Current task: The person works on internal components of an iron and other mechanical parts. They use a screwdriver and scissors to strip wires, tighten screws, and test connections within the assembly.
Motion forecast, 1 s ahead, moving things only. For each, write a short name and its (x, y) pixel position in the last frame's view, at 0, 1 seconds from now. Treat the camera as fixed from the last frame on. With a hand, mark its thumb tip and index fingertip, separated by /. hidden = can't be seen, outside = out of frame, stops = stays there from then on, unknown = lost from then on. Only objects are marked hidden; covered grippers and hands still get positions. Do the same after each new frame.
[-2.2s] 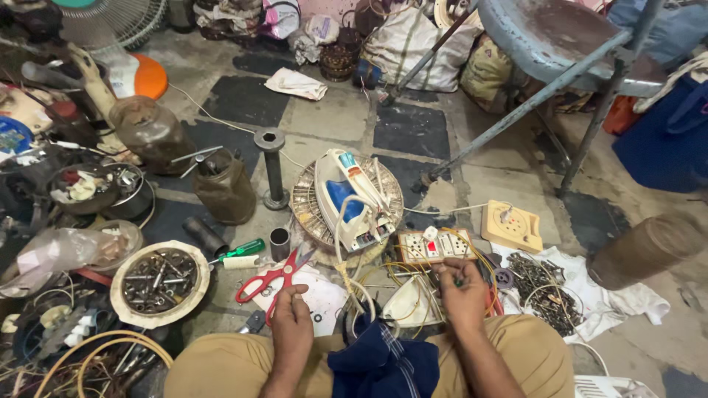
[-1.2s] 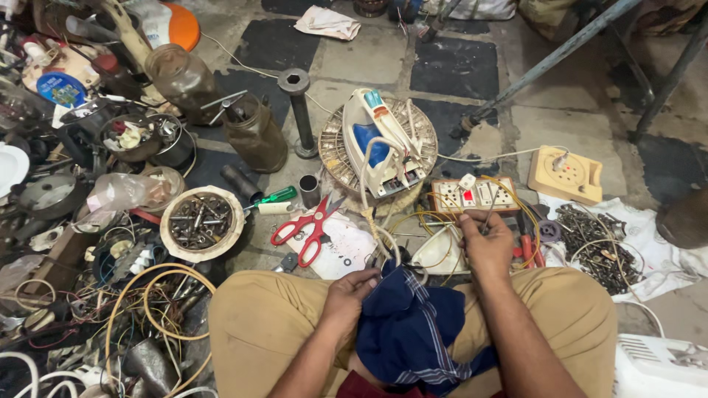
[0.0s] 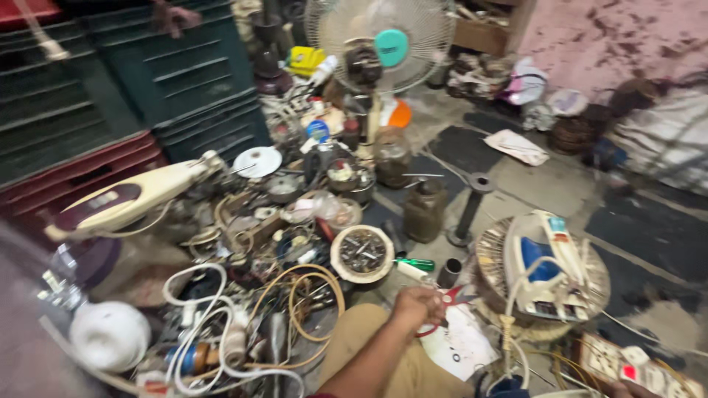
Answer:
red-handled scissors: (446, 301) (432, 293)
right hand: (600, 352)/(603, 354) (591, 364)/(598, 367)

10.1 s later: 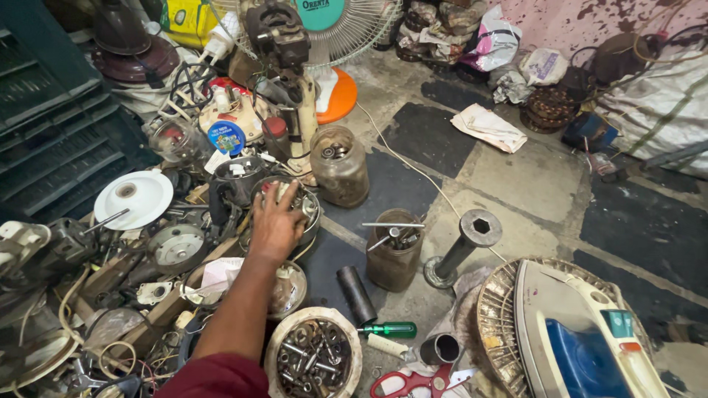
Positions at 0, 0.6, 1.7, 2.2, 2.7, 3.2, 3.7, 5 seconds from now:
small metal part: hidden hidden hidden (283, 202) (324, 231) outside outside outside
left hand: (303, 226)/(302, 223) (306, 232)/(310, 217) (310, 223)/(307, 218) (296, 206)/(294, 205) (312, 230)/(312, 228) outside outside outside

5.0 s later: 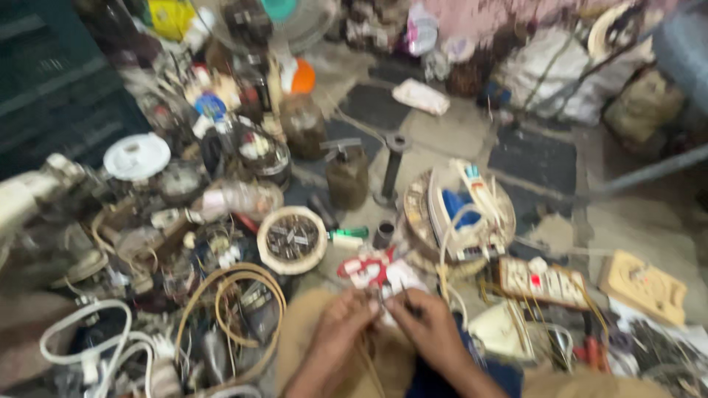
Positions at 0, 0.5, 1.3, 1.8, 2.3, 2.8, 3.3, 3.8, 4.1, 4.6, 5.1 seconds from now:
thin green-handled screwdriver: (407, 304) (409, 325) (411, 342) (401, 317) (453, 364) (537, 297) (547, 301) (551, 304) (551, 304) (542, 299) (528, 299)
iron's white power cord: (445, 282) (445, 282) (445, 282) (445, 282) (445, 282) (440, 301) (484, 306) (491, 314) stops
small metal part: (379, 294) (377, 310) (376, 316) (370, 305) hidden hidden hidden hidden hidden hidden hidden
left hand: (372, 311)/(376, 298) (372, 320)/(379, 303) (378, 332)/(379, 320) (352, 304)/(359, 297) (264, 168)/(264, 170) (429, 272)/(432, 258) (495, 280)/(489, 260) (504, 290)/(499, 273) (504, 290)/(499, 276) (501, 289)/(497, 282) (495, 291)/(494, 287)
right hand: (391, 313)/(391, 315) (388, 324)/(384, 333) (391, 316)/(385, 329) (384, 315)/(387, 314) (437, 363)/(435, 357) (505, 295)/(509, 289) (522, 288)/(522, 283) (526, 291)/(525, 285) (527, 291)/(527, 287) (513, 288)/(514, 285) (510, 285)/(506, 284)

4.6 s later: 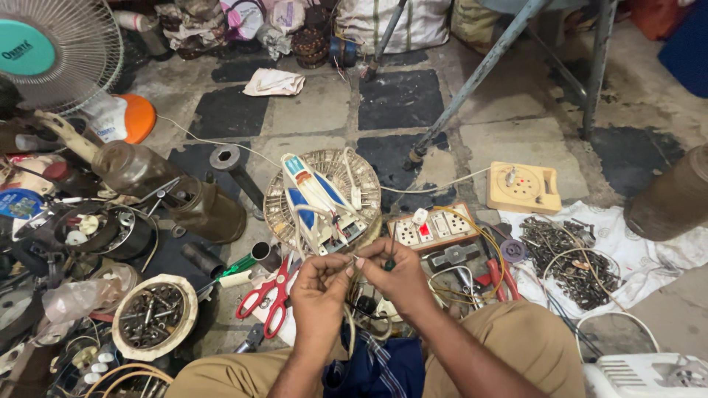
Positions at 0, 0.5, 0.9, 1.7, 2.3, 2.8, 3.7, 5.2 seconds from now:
thin green-handled screwdriver: (389, 260) (383, 264) (378, 287) (375, 266) (371, 262) (368, 259) (361, 279) (362, 281)
iron's white power cord: (350, 298) (355, 291) (359, 287) (353, 283) (352, 286) (336, 301) (330, 298) (331, 307)
left hand: (349, 269)/(342, 264) (349, 271)/(344, 269) (353, 270)/(348, 266) (349, 265)/(351, 259) (349, 269)/(351, 260) (319, 260)/(328, 253) (322, 260)/(331, 255) (326, 263)/(332, 257)
right hand: (360, 263)/(361, 258) (361, 258)/(361, 257) (365, 255)/(362, 257) (356, 258)/(355, 263) (355, 261)/(358, 261) (372, 278)/(364, 255) (371, 285)/(365, 275) (368, 292)/(365, 283)

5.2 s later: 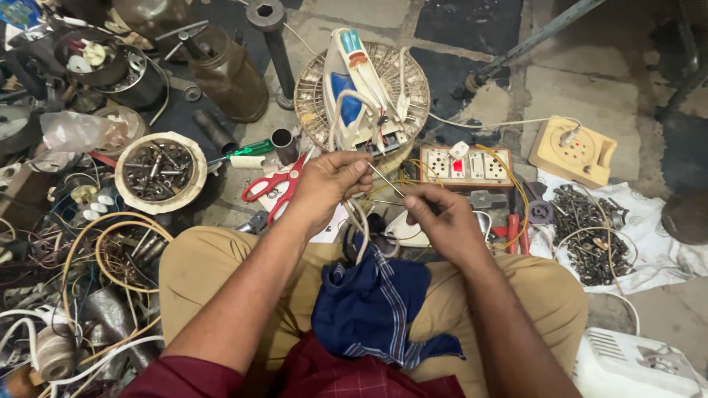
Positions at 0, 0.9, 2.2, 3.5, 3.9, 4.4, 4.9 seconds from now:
thin green-handled screwdriver: (398, 192) (406, 195) (406, 183) (406, 152) (407, 150) (407, 156) (414, 164)
iron's white power cord: (354, 210) (357, 207) (362, 202) (350, 190) stops
left hand: (362, 164)/(369, 159) (365, 165)/(373, 159) (374, 153)/(382, 153) (388, 97)/(386, 57) (388, 98)/(384, 59) (391, 104)/(387, 62) (392, 101)/(393, 68)
right hand: (403, 205)/(401, 195) (409, 201)/(406, 195) (411, 190)/(405, 188) (406, 163)/(405, 150) (410, 157)/(406, 145) (408, 163)/(404, 150) (406, 162)/(408, 148)

